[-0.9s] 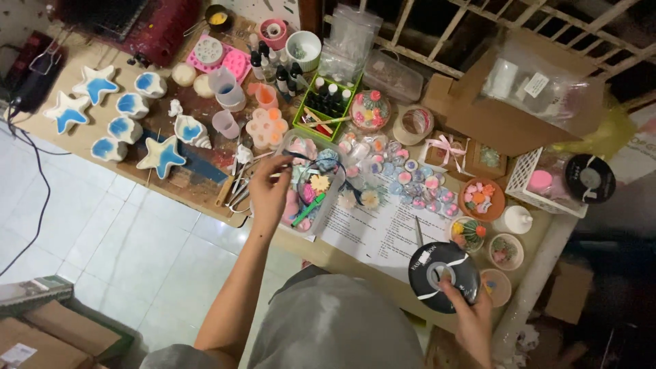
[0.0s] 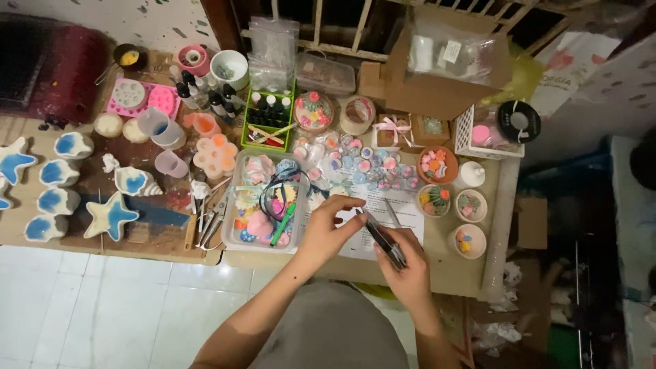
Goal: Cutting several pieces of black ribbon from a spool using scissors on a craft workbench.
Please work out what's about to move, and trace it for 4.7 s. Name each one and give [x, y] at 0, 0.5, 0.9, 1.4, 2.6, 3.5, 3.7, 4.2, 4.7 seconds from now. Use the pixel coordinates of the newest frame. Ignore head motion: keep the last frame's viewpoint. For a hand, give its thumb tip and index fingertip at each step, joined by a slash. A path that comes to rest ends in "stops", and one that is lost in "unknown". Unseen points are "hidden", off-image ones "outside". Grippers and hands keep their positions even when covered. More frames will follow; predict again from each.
black ribbon spool: [384, 241] [401, 304] [400, 325] [370, 291] hidden [347, 322] [364, 328] [398, 320] [436, 341]
black-handled scissors: [396, 218] [396, 218] [396, 218] [396, 218] [396, 218] [396, 218] [396, 218] [396, 218] [401, 240]
length of black ribbon: hidden [359, 266] [305, 301] [290, 279] [284, 273] [331, 244] [369, 270] [404, 264] [418, 264]
left hand: [363, 218]/[363, 205] [336, 247]/[334, 246] [222, 278]/[226, 279] [228, 262]/[230, 264] [225, 258]/[223, 265] [307, 226]/[285, 215] [360, 291]/[356, 267] [403, 290]/[410, 279] [411, 292]/[418, 275]
right hand: [378, 245]/[383, 228] [390, 306]/[401, 281] [395, 325]/[395, 311] [354, 298]/[360, 289] [345, 281]/[349, 282] [361, 300]/[360, 298] [377, 296]/[375, 295] [417, 276]/[406, 280] [407, 264]/[416, 252]

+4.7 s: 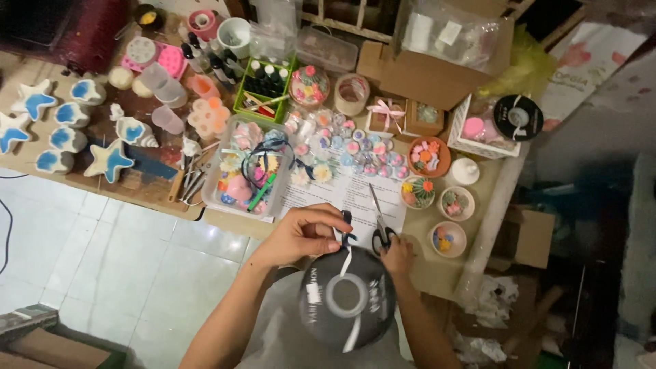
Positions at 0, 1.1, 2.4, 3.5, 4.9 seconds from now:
black ribbon spool: [346, 296] [323, 269] [312, 267] [312, 267] [247, 197]
black-handled scissors: [380, 223] [416, 298] [400, 293] [402, 292] [392, 233]
length of black ribbon: [346, 219] [347, 183] [340, 186] [340, 185] [237, 128]
left hand: [334, 246]/[344, 230] [335, 241]/[354, 207] [327, 238]/[346, 205] [326, 238]/[345, 205] [236, 174]/[227, 133]
right hand: [380, 246]/[392, 236] [433, 334]/[436, 344] [418, 338]/[423, 333] [417, 332]/[422, 318] [389, 246]/[401, 252]

